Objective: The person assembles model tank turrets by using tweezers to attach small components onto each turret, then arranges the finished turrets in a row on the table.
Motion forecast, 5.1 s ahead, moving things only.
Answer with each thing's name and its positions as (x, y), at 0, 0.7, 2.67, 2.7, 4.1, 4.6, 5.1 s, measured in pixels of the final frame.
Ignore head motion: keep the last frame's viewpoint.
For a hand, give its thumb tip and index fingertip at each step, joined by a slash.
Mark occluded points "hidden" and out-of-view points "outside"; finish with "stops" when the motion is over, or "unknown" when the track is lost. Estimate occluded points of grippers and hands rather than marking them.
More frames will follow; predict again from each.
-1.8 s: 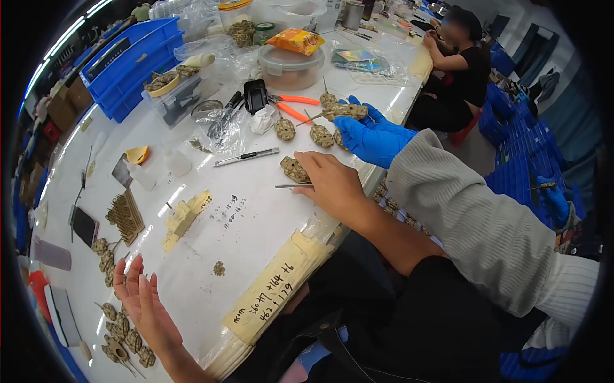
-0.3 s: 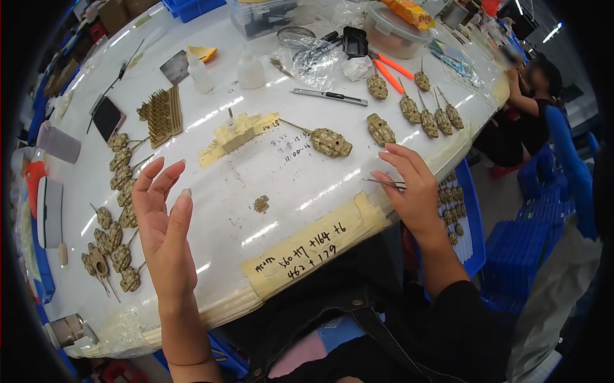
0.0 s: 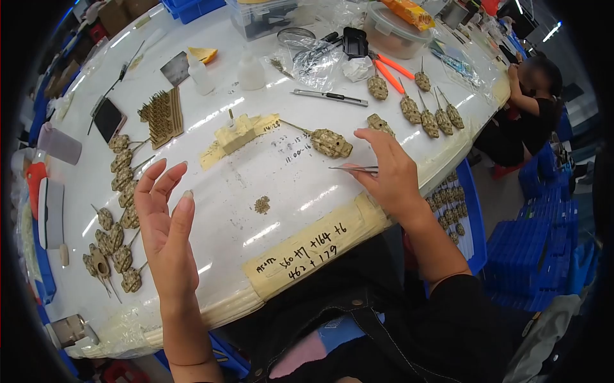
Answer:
camouflage model tank turret: (330, 144) (334, 140) (153, 211) (153, 211) (176, 208) stops
metal tweezers: (359, 169) (344, 159) (226, 171) (227, 171) (240, 241) stops
right hand: (356, 165)/(363, 136) (347, 161)/(349, 123) (186, 197)/(175, 187) (186, 197)/(175, 187) (193, 239)/(172, 211) (193, 240)/(173, 212) (194, 233)/(174, 209)

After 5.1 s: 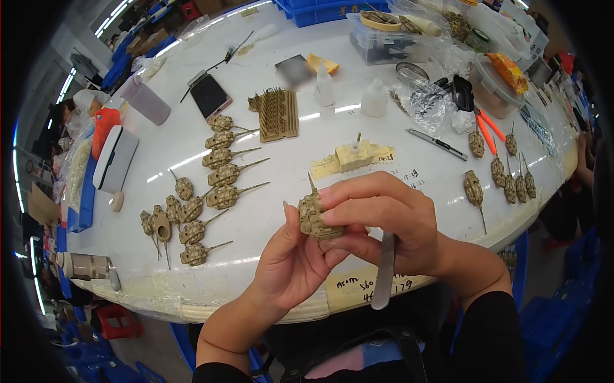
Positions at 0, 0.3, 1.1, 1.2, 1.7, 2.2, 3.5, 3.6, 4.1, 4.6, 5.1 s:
camouflage model tank turret: (318, 216) (317, 216) (317, 217) (317, 216) (319, 216) (317, 216) (319, 217) (317, 216) (310, 210) (272, 177) (280, 180)
metal tweezers: (386, 263) (386, 263) (386, 263) (386, 264) (386, 264) (386, 264) (388, 263) (387, 263) (446, 173) (406, 128) (366, 135)
thin glue needle with wooden handle: (359, 139) (359, 139) (359, 139) (359, 139) (359, 139) (359, 139) (359, 139) (359, 139) (359, 139) (359, 139) (368, 158)
right hand: (334, 246)/(331, 222) (334, 246)/(332, 222) (335, 245)/(333, 221) (336, 246)/(334, 222) (336, 243)/(334, 220) (336, 242)/(334, 221) (336, 244)/(334, 220) (336, 244)/(334, 220) (380, 165)/(376, 129) (368, 140)/(366, 134) (356, 138)/(360, 137)

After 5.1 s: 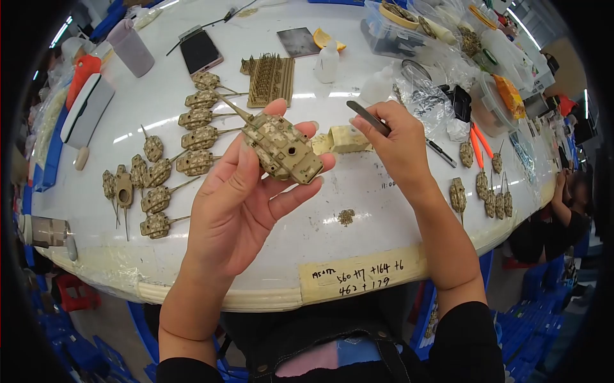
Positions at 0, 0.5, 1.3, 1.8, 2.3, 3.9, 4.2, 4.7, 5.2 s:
camouflage model tank turret: (281, 148) (307, 170) (318, 179) (318, 179) (283, 150) hidden hidden (310, 169) (274, 153)
metal tweezers: (372, 120) (485, 172) (467, 242) (472, 235) (401, 109) (454, 189) (456, 188) (470, 166) (380, 112)
thin glue needle with wooden handle: (377, 142) (402, 181) (390, 205) (391, 202) (373, 117) (375, 182) (376, 182) (392, 168) (358, 122)
left hand: (249, 140)/(276, 109) (286, 169)/(294, 118) (298, 177)/(302, 129) (297, 177)/(301, 129) (265, 155)/(274, 110) unknown
right hand: (361, 121)/(365, 120) (433, 140)/(436, 142) (417, 208)/(414, 198) (418, 204)/(425, 189) (382, 105)/(390, 117) (402, 169)/(404, 169) (404, 169)/(407, 169) (424, 144)/(421, 149) (358, 121)/(364, 126)

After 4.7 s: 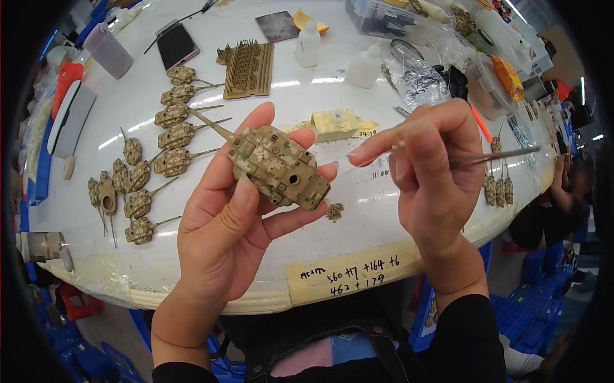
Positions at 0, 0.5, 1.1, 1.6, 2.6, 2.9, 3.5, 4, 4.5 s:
camouflage model tank turret: (277, 167) (242, 149) (234, 147) (242, 156) (268, 165) (297, 177) (299, 175) (302, 177) (279, 163)
metal tweezers: (480, 158) (365, 94) (351, 152) (348, 142) (386, 131) (379, 148) (408, 170) (414, 166) (419, 154)
thin glue needle with wooden handle: (379, 160) (343, 106) stops
left hand: (257, 166)/(264, 113) (214, 146)/(232, 114) (220, 148)/(208, 105) (238, 156)/(247, 122) (253, 165)/(283, 163) (275, 181)/(300, 193) (280, 178)/(296, 202) (275, 182)/(305, 176) (238, 159)/(255, 115)
right hand: (419, 130)/(414, 137) (340, 106)/(348, 110) (320, 187)/(323, 178) (320, 176)/(325, 169) (347, 158)/(360, 135) (349, 162)/(359, 147) (353, 192)/(376, 160) (367, 184)/(384, 161) (381, 163)/(389, 147)

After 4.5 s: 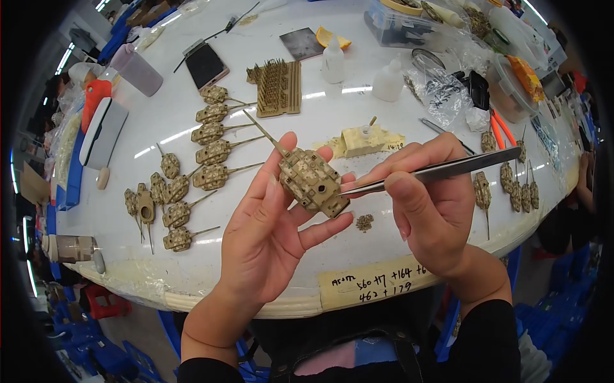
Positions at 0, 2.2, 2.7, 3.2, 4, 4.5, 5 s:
camouflage model tank turret: (312, 181) hidden hidden (299, 193) (322, 220) stops
metal tweezers: (432, 172) hidden hidden (444, 188) (419, 276) stops

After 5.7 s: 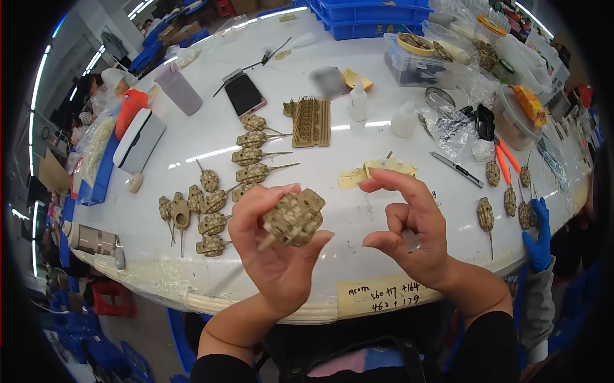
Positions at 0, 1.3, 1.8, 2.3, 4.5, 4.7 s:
camouflage model tank turret: (294, 217) (337, 250) stops
metal tweezers: (411, 239) (392, 247) stops
left hand: (319, 231)/(277, 186) (363, 252)/(314, 250) unknown
right hand: (363, 242)/(376, 172) (358, 258)/(335, 217) (357, 260)/(337, 217) (356, 260)/(336, 218) (356, 260)/(336, 214) (355, 261)/(339, 202)

